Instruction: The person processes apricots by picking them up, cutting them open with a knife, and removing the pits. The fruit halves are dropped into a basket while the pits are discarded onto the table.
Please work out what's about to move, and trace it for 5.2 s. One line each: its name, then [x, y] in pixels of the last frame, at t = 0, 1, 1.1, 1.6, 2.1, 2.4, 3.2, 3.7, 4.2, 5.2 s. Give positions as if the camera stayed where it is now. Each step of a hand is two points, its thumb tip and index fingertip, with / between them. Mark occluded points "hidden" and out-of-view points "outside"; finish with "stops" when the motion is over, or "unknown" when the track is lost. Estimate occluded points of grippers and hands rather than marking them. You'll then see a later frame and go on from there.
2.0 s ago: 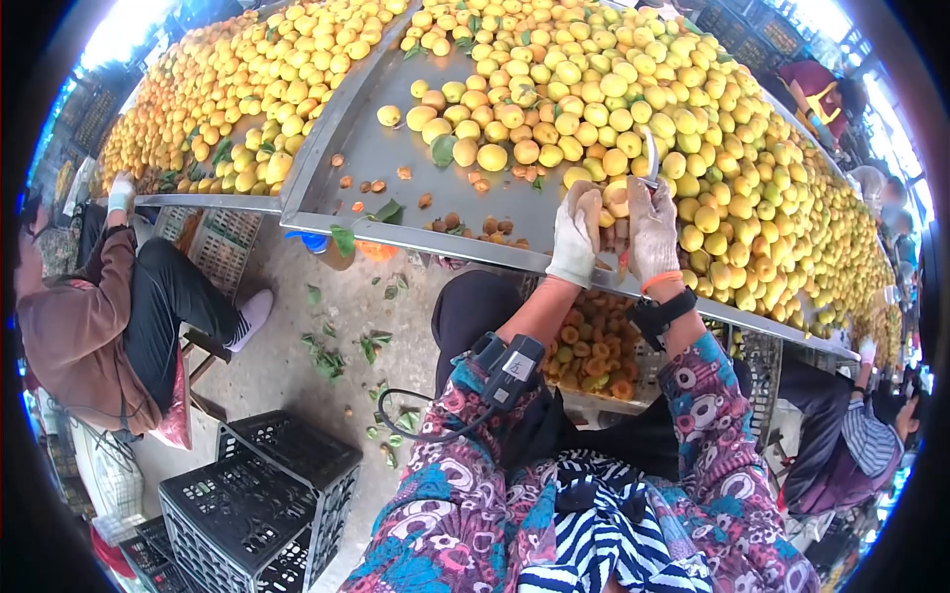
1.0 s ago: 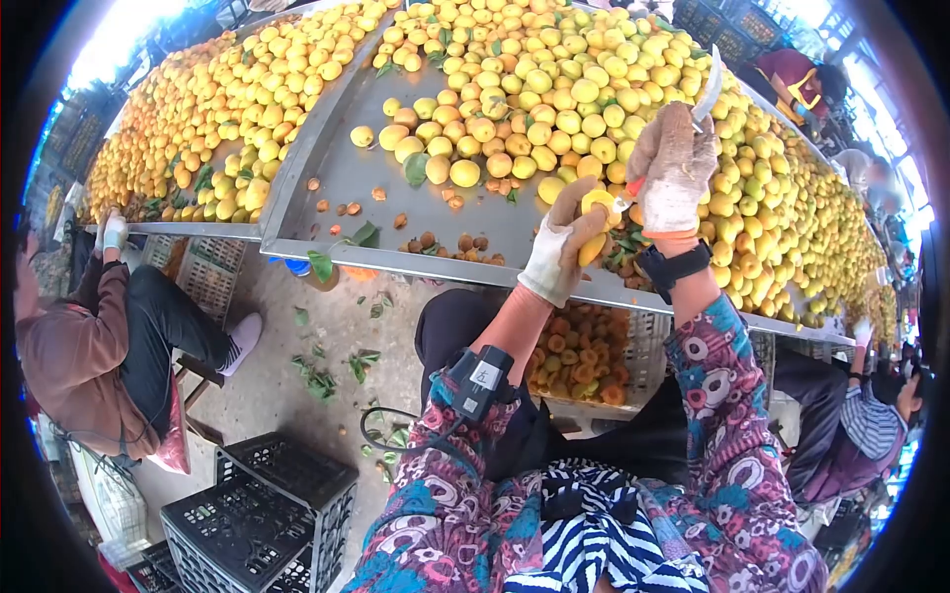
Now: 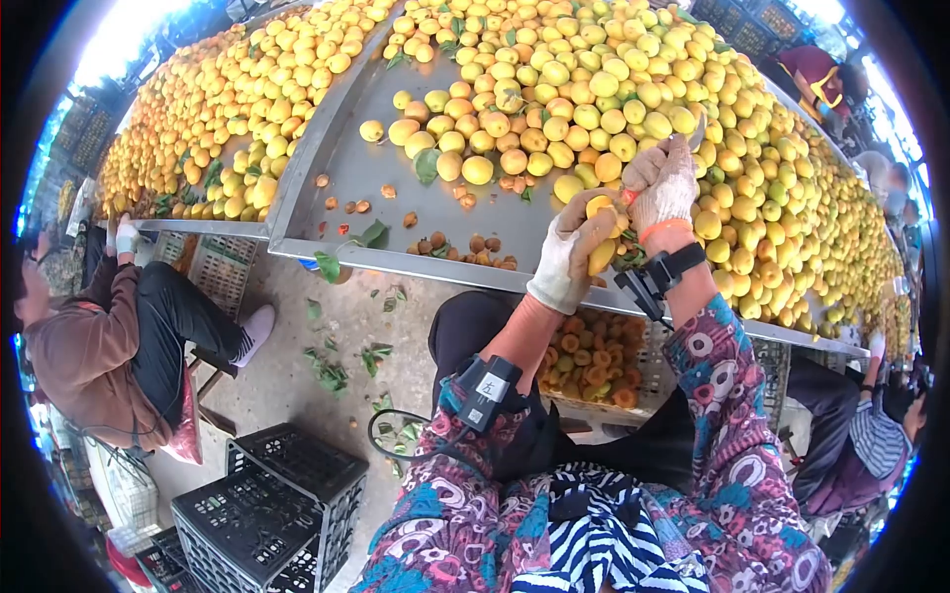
curved knife with red handle: [686, 151] [821, 274] [840, 297] [881, 346] [746, 301] [653, 266] [635, 260] [611, 239] [620, 235] [636, 228]
yellow apricot: [603, 221] [636, 290] [656, 320] hidden hidden hidden hidden hidden hidden hidden
yellow-orange apricot: hidden [676, 274] [676, 274] [672, 266] [672, 254] [616, 226] [605, 233] [596, 224] [584, 230] [608, 255]
left hand: [609, 216]/[615, 196] [652, 286]/[659, 273] [671, 324]/[676, 314] [674, 278]/[658, 254] [664, 276]/[669, 230] [608, 237]/[607, 200] [610, 251]/[612, 201] [589, 224]/[605, 217] [575, 213]/[588, 233] [600, 223]/[608, 224]
right hand: [676, 133]/[669, 150] [837, 249]/[822, 267] [843, 285]/[829, 302] [883, 347]/[867, 352] [741, 318]/[729, 312] [648, 274]/[640, 268] [626, 273]/[630, 265] [603, 255]/[613, 229] [583, 258]/[587, 244] [613, 238]/[627, 237]

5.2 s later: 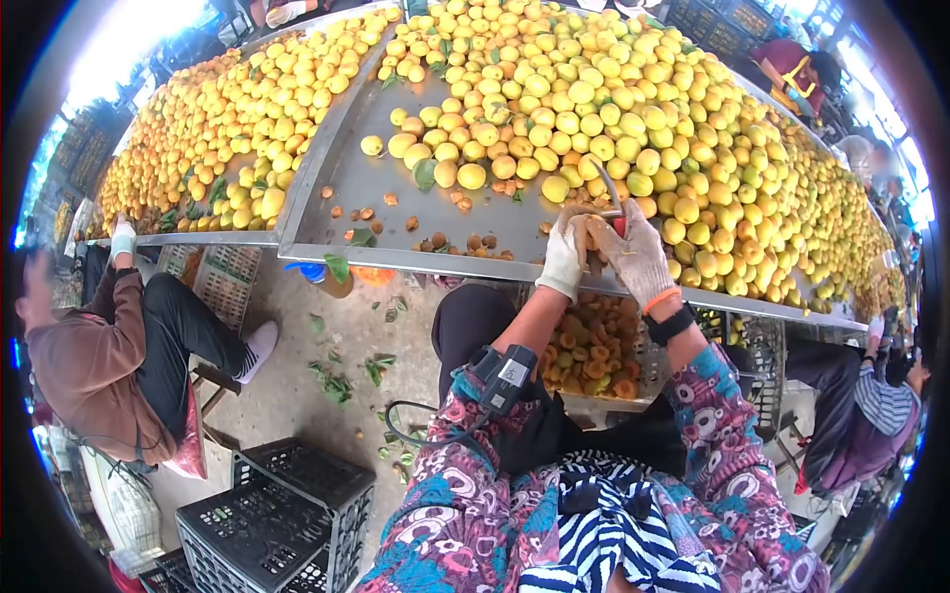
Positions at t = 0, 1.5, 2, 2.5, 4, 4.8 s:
curved knife with red handle: [617, 212] [665, 227] [695, 178] [676, 152] [630, 195] [790, 265]
yellow-orange apricot: [594, 237] [650, 260] [606, 241] [601, 229] [600, 234] [541, 207]
left hand: [584, 210]/[592, 213] [643, 253]/[642, 246] [598, 220]/[610, 220] [612, 244]/[602, 229] [594, 222]/[599, 228] [562, 212]/[550, 195]
right hand: [597, 221]/[610, 221] [663, 240]/[651, 240] [682, 170]/[670, 178] [655, 150]/[644, 142] [640, 174]/[635, 187] [790, 249]/[779, 254]

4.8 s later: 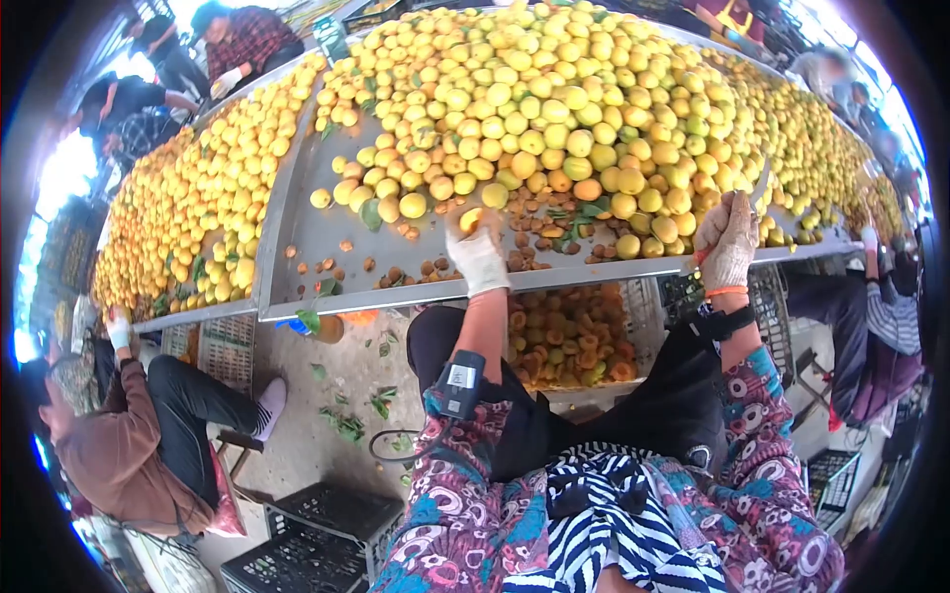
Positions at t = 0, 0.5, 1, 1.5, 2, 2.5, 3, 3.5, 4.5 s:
curved knife with red handle: [747, 208] [723, 260] [718, 267] [723, 265] [676, 256] [593, 252] [576, 257] [567, 265] [551, 255]
yellow-orange apricot: [471, 221] [484, 212] [609, 249] hidden hidden hidden hidden hidden hidden
orange blushed apricot: [586, 188] [586, 188] [586, 188] [586, 190] [587, 228] [553, 231] [514, 236] [513, 241] [531, 238]
left hand: [493, 220]/[476, 207] [503, 210]/[492, 204] [621, 255]/[622, 244] [596, 204]/[578, 177] [596, 240]/[582, 212] [552, 250]/[550, 210] [522, 254]/[518, 214] [521, 256]/[515, 223] [517, 232]/[544, 227]
right hand: [742, 190]/[731, 199] [716, 251]/[704, 262] [708, 261]/[697, 267] [715, 261]/[703, 265] [674, 267]/[658, 280] [588, 268]/[583, 272] [569, 279]/[569, 275] [561, 285]/[564, 275] [545, 273]/[549, 260]

